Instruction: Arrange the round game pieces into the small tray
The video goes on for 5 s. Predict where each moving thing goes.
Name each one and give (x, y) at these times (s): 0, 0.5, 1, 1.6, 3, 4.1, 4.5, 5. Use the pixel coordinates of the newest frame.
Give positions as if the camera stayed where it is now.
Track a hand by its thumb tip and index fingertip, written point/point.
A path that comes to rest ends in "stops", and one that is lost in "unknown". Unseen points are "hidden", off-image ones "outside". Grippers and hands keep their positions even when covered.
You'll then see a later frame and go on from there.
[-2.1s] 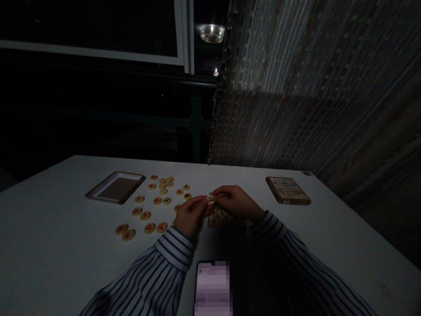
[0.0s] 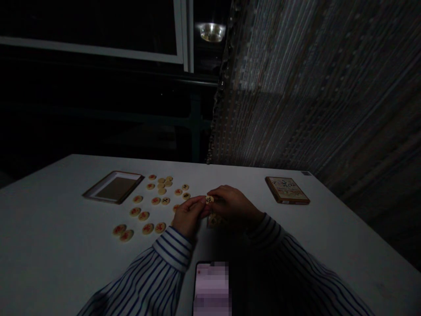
round wooden piece with black character: (209, 200) (210, 200) (210, 199) (222, 194) (221, 204) stops
left hand: (208, 200)/(206, 198) (209, 200)/(208, 197) (207, 199)/(205, 197) (206, 205)/(206, 202) (206, 209)/(209, 205) stops
right hand: (210, 205)/(207, 197) (211, 198)/(207, 197) (211, 205)/(207, 196) (222, 198)/(219, 190) (222, 205)/(222, 205) (223, 206)/(222, 207) (224, 206)/(223, 208) (224, 205)/(221, 204)

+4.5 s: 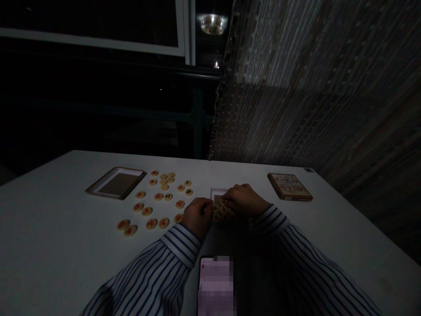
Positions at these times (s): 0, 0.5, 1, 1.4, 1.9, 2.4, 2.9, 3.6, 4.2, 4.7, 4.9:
round wooden piece with black character: (189, 191) (189, 191) (189, 191) (189, 191) hidden hidden hidden (190, 188) (190, 187) (196, 179) (198, 175)
left hand: (210, 205)/(213, 203) (210, 205)/(213, 203) (209, 203)/(212, 203) (207, 197)/(209, 196) (189, 184)/(186, 182) (188, 192)/(185, 188) (189, 179)/(186, 175) (192, 193)/(190, 194) (190, 193)/(190, 194) (194, 181)/(198, 173) (199, 178)/(201, 168)
right hand: (227, 202)/(226, 204) (227, 201)/(224, 200) (229, 185)/(229, 187) (229, 182)/(230, 185) (230, 174)/(226, 173) (212, 166)/(207, 167) (216, 164)/(211, 165) (215, 168)/(211, 168) (215, 168)/(211, 169) (217, 167)/(213, 168) (220, 170)/(215, 171)

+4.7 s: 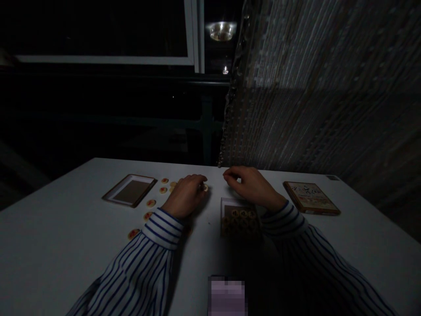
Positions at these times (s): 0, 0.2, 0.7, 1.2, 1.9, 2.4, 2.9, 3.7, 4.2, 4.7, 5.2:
round wooden piece with black character: (205, 188) (207, 185) (220, 188) (223, 191) (226, 187) stops
left hand: (204, 190)/(207, 182) (208, 188)/(211, 177) (221, 192)/(223, 182) (226, 196)/(228, 187) (227, 192)/(224, 182) (224, 187)/(225, 183) (224, 186)/(226, 185) (224, 186)/(229, 185) (225, 187)/(229, 184) (226, 189)/(224, 185) (223, 186)/(226, 184)
right hand: (228, 177)/(223, 177) (231, 180)/(225, 180) (233, 186)/(227, 187) (229, 189)/(225, 189) (231, 184)/(227, 183) (231, 184)/(226, 183) (231, 186)/(226, 184) (230, 185)/(226, 185) (229, 187)/(225, 186) stops

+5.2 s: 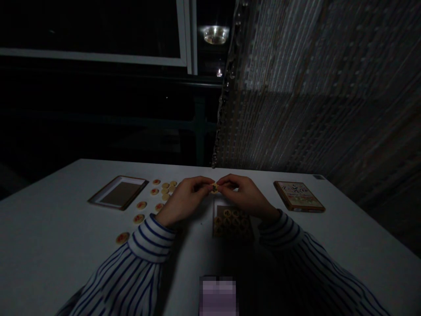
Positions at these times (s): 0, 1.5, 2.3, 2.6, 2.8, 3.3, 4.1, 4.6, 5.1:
round wooden piece with black character: (214, 187) (220, 191) (219, 206) (219, 207) (219, 207) (219, 207) (219, 209) stops
left hand: (214, 186)/(217, 185) (212, 197)/(214, 193) (212, 208)/(215, 213) stops
right hand: (219, 188)/(216, 186) (222, 197)/(218, 189) (221, 209)/(219, 206) (220, 210)/(221, 209) (221, 211)/(222, 210) (221, 211)/(221, 210) (222, 213)/(220, 211) (229, 212)/(224, 209) (231, 213)/(225, 210)

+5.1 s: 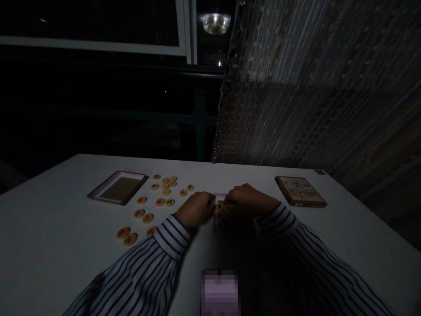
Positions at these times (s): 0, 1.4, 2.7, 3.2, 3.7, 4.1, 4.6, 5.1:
right hand: (232, 208)/(227, 205) (242, 211)/(237, 210) (237, 228)/(235, 219) (238, 228)/(234, 219) (238, 226)/(235, 219) (238, 228)/(233, 219) (244, 209)/(236, 204) (243, 201)/(238, 198)

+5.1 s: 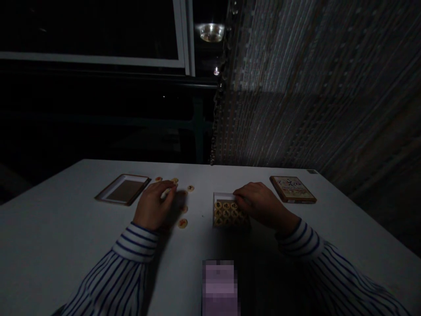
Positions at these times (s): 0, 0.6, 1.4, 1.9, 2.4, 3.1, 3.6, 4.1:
round wooden piece with plain back: (168, 193) (168, 193) (166, 191) (166, 192) (163, 188) (154, 188) (156, 199) (157, 200)
left hand: (176, 190)/(176, 187) (145, 195)/(147, 186) (122, 193)/(125, 184) (131, 192)/(134, 185) (148, 192)/(149, 184) (151, 191)/(153, 186) (153, 198)/(153, 201) (156, 199)/(155, 205)
right hand: (238, 198)/(234, 196) (209, 189)/(207, 186) (165, 194)/(169, 192) (164, 194)/(169, 193) (161, 185)/(162, 189) (152, 185)/(152, 191) (163, 183)/(163, 187) (173, 181)/(172, 183)

